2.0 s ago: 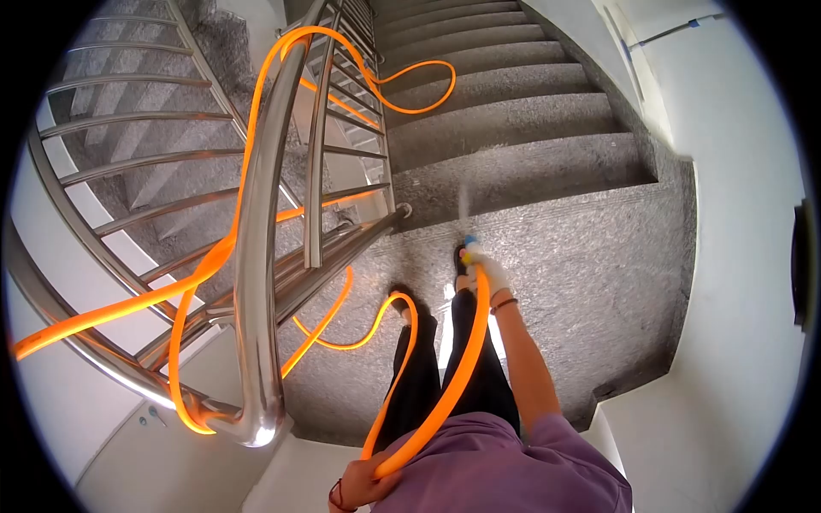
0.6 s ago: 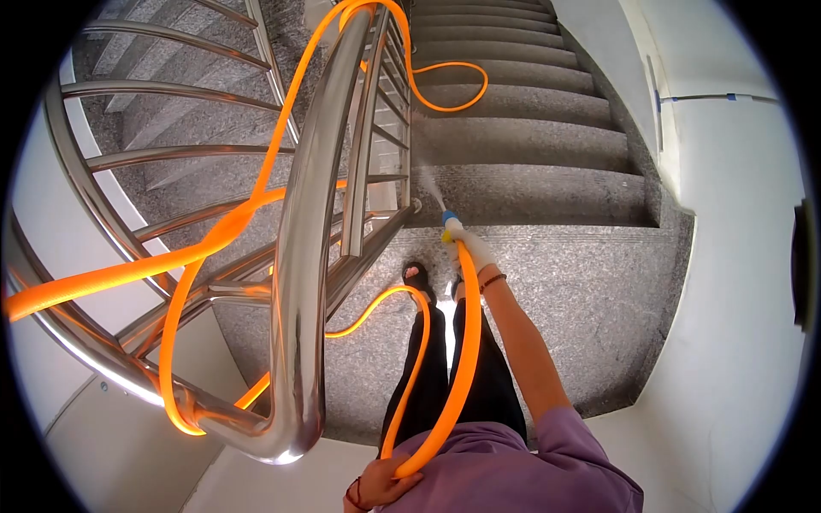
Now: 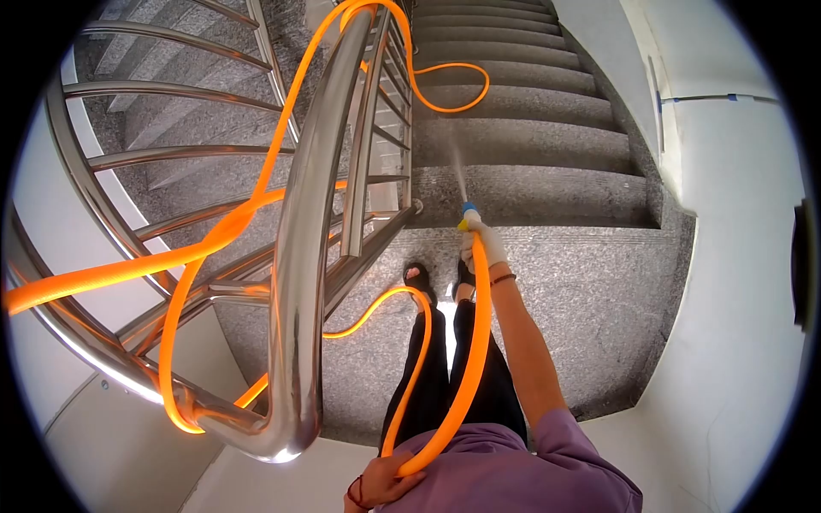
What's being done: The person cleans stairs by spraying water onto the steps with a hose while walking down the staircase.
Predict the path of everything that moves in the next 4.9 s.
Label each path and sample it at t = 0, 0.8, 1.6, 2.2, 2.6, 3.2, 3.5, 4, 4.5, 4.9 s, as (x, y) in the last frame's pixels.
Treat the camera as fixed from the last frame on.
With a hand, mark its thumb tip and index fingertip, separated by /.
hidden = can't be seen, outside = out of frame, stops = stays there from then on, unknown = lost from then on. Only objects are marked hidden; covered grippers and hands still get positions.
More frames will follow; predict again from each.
orange hose with spray nozzle: (476, 359) (481, 370) (448, 385) (423, 393) (446, 381) (461, 395) (466, 404) (409, 365) (530, 356) (635, 342)
left hand: (422, 476)/(420, 448) (420, 483)/(417, 469) (413, 493)/(407, 483) (397, 501)/(379, 493) (401, 496)/(380, 484) outside outside outside/(327, 508) outside (620, 512)/(597, 507)
right hand: (471, 220)/(469, 230) (486, 227)/(485, 235) (432, 254)/(430, 260) (409, 275)/(411, 284) (494, 256)/(488, 264) (531, 251)/(518, 260) (554, 256)/(541, 261) (528, 241)/(522, 245) (564, 228)/(558, 230) (653, 246)/(646, 244)

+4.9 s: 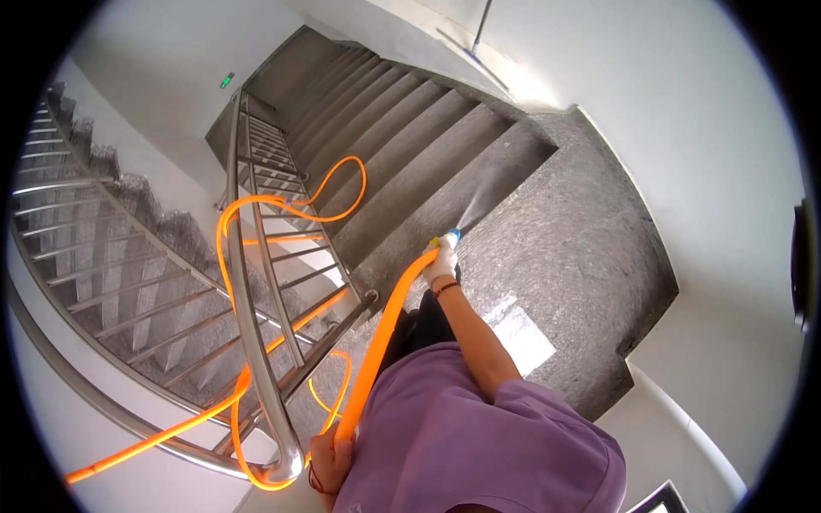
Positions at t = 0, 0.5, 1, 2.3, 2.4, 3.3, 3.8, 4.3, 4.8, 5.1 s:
orange hose with spray nozzle: (380, 340) (418, 331) (414, 346) (415, 356) (425, 367) (467, 334) (467, 328) (474, 322) (388, 337) (316, 327)
left hand: (347, 439)/(351, 440) (377, 446)/(370, 438) (373, 444)/(363, 435) (383, 446)/(362, 444) (395, 442)/(373, 439) (433, 404)/(409, 401) (429, 406)/(408, 396) (427, 403)/(403, 396) (338, 397)/(321, 397) (272, 375)/(260, 378)
right hand: (441, 237)/(437, 240) (471, 220)/(465, 224) (479, 233)/(474, 240) (428, 261)/(429, 268) (434, 269)/(435, 278) (495, 234)/(495, 238) (490, 228)/(489, 231) (507, 234)/(507, 236) (424, 245)/(427, 248) (361, 242)/(362, 246)

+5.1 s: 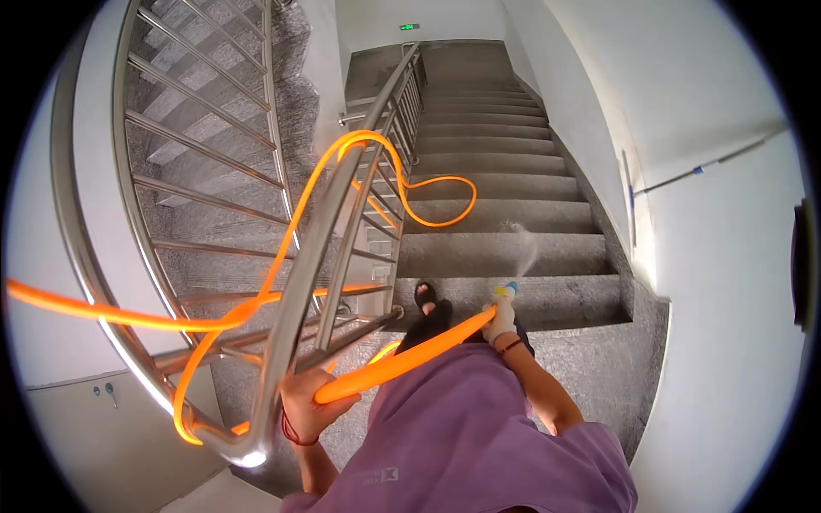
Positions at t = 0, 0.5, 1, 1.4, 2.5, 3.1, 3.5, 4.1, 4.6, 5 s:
orange hose with spray nozzle: (417, 355) (374, 306) (393, 291) (413, 281) (450, 301) (427, 309) (425, 283) (397, 326) (208, 277) (179, 301)
left hand: (357, 395)/(336, 387) (312, 332)/(304, 330) (332, 324)/(328, 339) (357, 330)/(345, 342) (343, 382)/(345, 385) (379, 369)/(371, 377) (372, 349)/(368, 351) (339, 377)/(342, 384) (206, 411)/(228, 397) (200, 397)/(215, 388)
right hand: (497, 296)/(494, 301) (401, 262)/(402, 264) (394, 229)/(398, 234) (419, 218)/(421, 223) (429, 231)/(438, 232) (427, 235)/(431, 237) (429, 197)/(432, 197) (425, 254)/(425, 256) (296, 169)/(304, 154) (191, 219)/(203, 202)

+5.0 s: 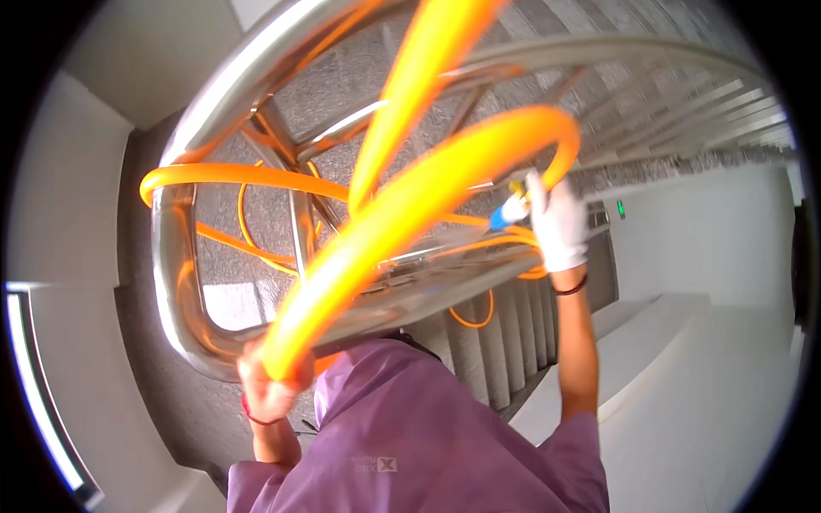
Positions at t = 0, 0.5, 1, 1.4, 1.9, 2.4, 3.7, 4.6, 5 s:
orange hose with spray nozzle: (417, 195) (487, 276) (477, 268) (451, 263) (450, 261) (455, 255) (444, 255) (447, 255) (461, 259)
left hand: (296, 383)/(305, 354) (405, 330)/(384, 321) (401, 334)/(382, 324) (401, 317)/(378, 313) stops
right hand: (531, 177)/(545, 187) (461, 219)/(470, 217) (421, 221)/(428, 220) (412, 225)/(418, 224) (410, 227)/(417, 226) (405, 226)/(413, 226) (396, 219)/(404, 220) (397, 221)/(406, 223) (412, 218)/(421, 220)

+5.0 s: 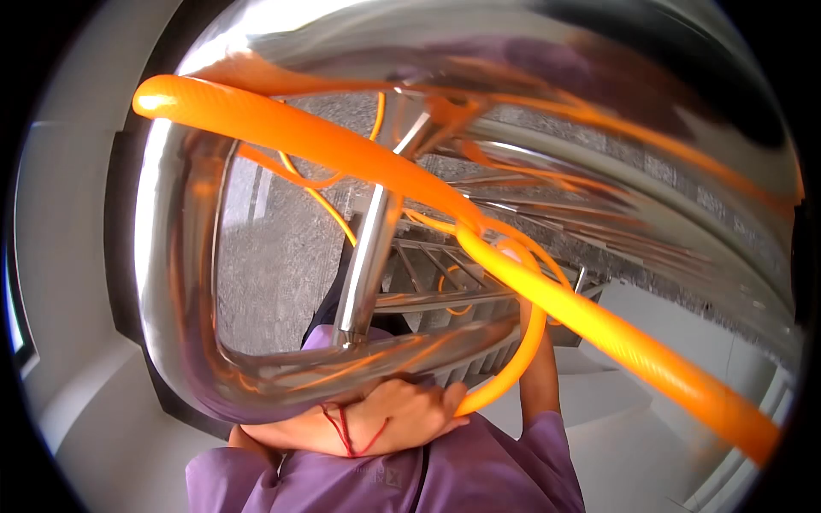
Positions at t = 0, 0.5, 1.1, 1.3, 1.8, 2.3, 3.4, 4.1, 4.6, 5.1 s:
orange hose with spray nozzle: (527, 351) (544, 380) (494, 401) (486, 393) (491, 387) (503, 394) (485, 395) (487, 409) (489, 414) (472, 427)
left hand: (464, 422)/(440, 403) (426, 489)/(406, 452) (438, 492)/(418, 469) (434, 482)/(418, 462) (458, 474)/(443, 450) (459, 486)/(444, 461) (453, 479)/(437, 456) (457, 483)/(446, 461) (454, 486)/(446, 464) (439, 500)/(422, 480)
right hand: (486, 246)/(490, 249) (605, 377)/(604, 376) (549, 363)/(549, 360) (542, 354)/(542, 351) (532, 362)/(532, 359) (543, 363)/(542, 360) (529, 368)/(529, 365) (529, 383)/(527, 382) (534, 383)/(533, 379) (516, 393)/(520, 385)

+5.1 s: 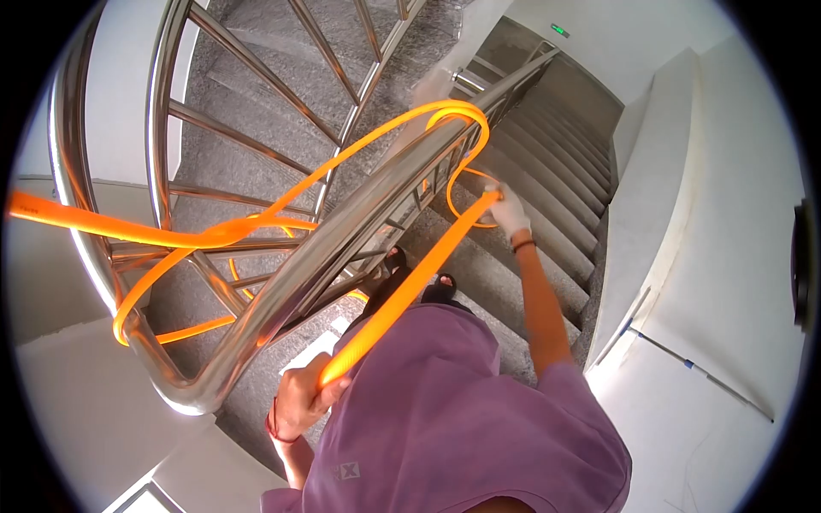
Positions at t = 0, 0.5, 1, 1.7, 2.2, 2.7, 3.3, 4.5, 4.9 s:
orange hose with spray nozzle: (417, 280) (426, 338) (403, 323) (432, 328) (416, 357) (388, 332) (404, 355) (430, 334) (453, 361)
left hand: (350, 381)/(334, 373) (347, 433)/(335, 426) (294, 370)/(300, 357) (367, 361)/(362, 346) (323, 379)/(323, 365) (335, 376)/(329, 359) (362, 395)/(363, 383) (415, 351)/(420, 341) (435, 378)/(444, 368)
right hand: (489, 198)/(487, 190) (474, 248)/(473, 252) (465, 265)/(458, 264) (504, 293)/(499, 297) (485, 302)/(482, 303) (448, 289)/(442, 293) (447, 268)/(440, 270) (480, 290)/(476, 288) (489, 306)/(488, 306)

